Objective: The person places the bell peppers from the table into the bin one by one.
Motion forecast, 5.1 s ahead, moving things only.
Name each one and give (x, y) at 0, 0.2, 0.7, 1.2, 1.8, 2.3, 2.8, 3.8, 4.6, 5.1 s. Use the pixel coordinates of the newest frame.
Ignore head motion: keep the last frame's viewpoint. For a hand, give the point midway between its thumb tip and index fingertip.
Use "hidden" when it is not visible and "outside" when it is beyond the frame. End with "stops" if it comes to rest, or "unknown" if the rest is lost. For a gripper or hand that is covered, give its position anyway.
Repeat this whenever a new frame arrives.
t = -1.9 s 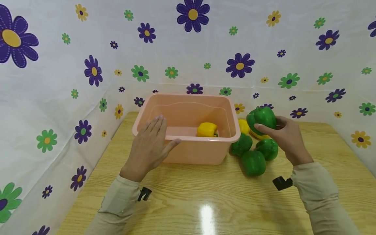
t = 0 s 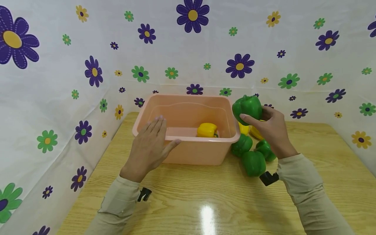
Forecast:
green bell pepper: (247, 110) (245, 110) (242, 111) (240, 111) (236, 112) (235, 113) (233, 114) (184, 136) stops
right hand: (238, 111) (235, 111) (233, 112) (230, 112) (227, 113) (226, 114) (225, 115) (230, 112) (244, 111) (252, 113)

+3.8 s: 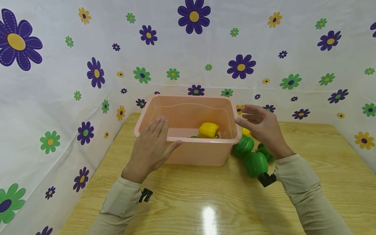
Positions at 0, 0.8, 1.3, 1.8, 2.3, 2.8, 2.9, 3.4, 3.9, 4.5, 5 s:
right hand: (231, 113) (246, 112) (253, 113) (262, 118) (265, 124) (265, 129) (265, 130) (263, 134) (261, 138) (260, 142) (259, 144)

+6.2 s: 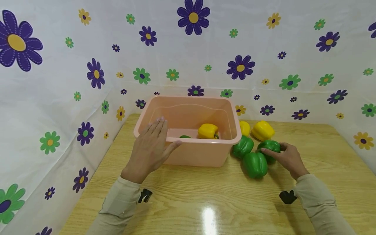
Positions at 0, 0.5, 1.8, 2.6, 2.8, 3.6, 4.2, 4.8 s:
green bell pepper: (269, 151) (269, 151) (274, 142) (273, 133) (273, 130) (269, 121) (264, 115) (259, 111)
right hand: (259, 145) (258, 144) (264, 136) (263, 128) (263, 126) (261, 117) (256, 112) (251, 108)

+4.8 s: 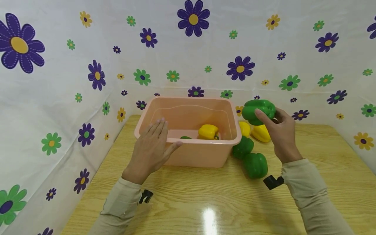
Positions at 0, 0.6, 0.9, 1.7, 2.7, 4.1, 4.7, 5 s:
green bell pepper: (258, 112) (253, 110) (250, 110) (243, 110) (238, 112) (195, 136) stops
right hand: (251, 109) (246, 107) (243, 107) (237, 107) (232, 108) (234, 107) (245, 108) (250, 112)

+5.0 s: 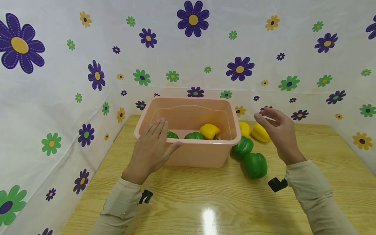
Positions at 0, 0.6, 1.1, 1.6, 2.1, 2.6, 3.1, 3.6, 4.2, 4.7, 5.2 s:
right hand: (249, 112) (254, 123) (252, 137) (249, 146) (247, 152) (245, 155) stops

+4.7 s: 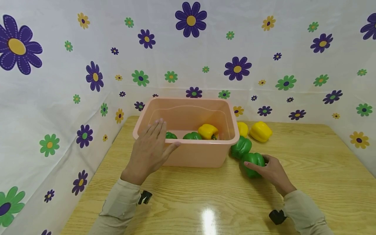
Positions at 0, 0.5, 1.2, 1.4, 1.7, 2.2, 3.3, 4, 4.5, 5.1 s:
green bell pepper: (253, 165) (254, 165) (256, 163) (258, 161) (261, 158) (263, 152) (262, 135) (258, 124) (254, 118) (248, 112)
right hand: (242, 157) (242, 156) (246, 154) (247, 153) (250, 150) (252, 144) (249, 129) (247, 118) (244, 112) (238, 107)

